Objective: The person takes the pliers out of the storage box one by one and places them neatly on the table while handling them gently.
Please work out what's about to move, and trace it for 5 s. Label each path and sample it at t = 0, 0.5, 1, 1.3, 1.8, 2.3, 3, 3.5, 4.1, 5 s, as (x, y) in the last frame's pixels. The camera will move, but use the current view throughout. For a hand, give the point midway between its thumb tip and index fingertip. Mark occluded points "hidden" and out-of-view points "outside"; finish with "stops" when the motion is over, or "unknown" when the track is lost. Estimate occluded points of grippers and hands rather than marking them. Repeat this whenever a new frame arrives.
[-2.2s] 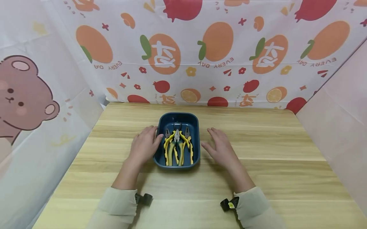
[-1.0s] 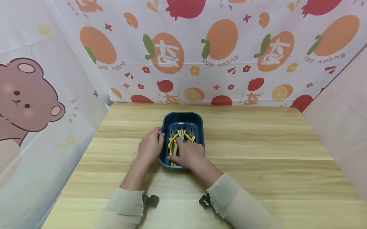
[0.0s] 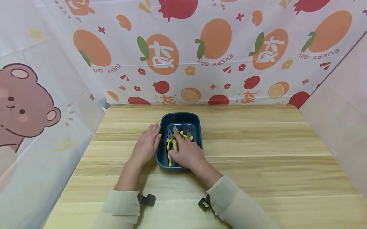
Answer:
green-handled pliers: (178, 140) (190, 128) (212, 124) (208, 138) stops
yellow and black needle-nose pliers: (179, 133) (179, 133) (179, 133) (179, 133) (179, 133) (179, 133) (179, 133) (179, 135) (179, 135) (190, 132)
right hand: (162, 142) (181, 125) (198, 124) (194, 136) (194, 138) (194, 137) (163, 135) (157, 141) (160, 145) (174, 137)

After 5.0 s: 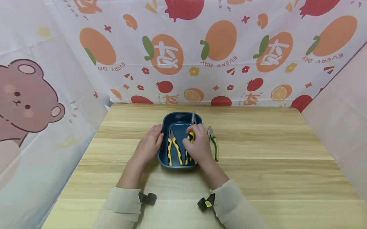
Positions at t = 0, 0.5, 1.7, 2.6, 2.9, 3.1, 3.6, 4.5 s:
yellow and black needle-nose pliers: (193, 132) (222, 133) (227, 140) stops
right hand: (176, 136) (207, 135) (215, 141) (215, 141) (213, 141) (213, 142) (192, 134) (167, 147)

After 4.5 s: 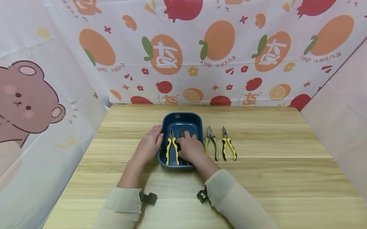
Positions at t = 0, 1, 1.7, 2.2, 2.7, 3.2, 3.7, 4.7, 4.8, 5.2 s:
yellow and black combination pliers: (184, 142) (200, 132) (239, 130) (248, 134) (246, 140) stops
right hand: (167, 147) (187, 124) (225, 125) (234, 129) (231, 135) (232, 135) (233, 132) (203, 129) (187, 133) (154, 153)

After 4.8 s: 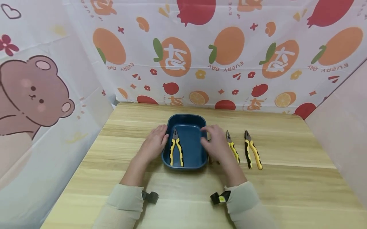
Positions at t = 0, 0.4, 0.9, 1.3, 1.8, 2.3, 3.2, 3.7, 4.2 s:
yellow and black combination pliers: (176, 145) (175, 145) (181, 148) (191, 144) (219, 135) (271, 142) (265, 148) stops
right hand: (192, 135) (158, 152) (167, 149) (176, 130) (203, 129) (255, 136) (252, 142) stops

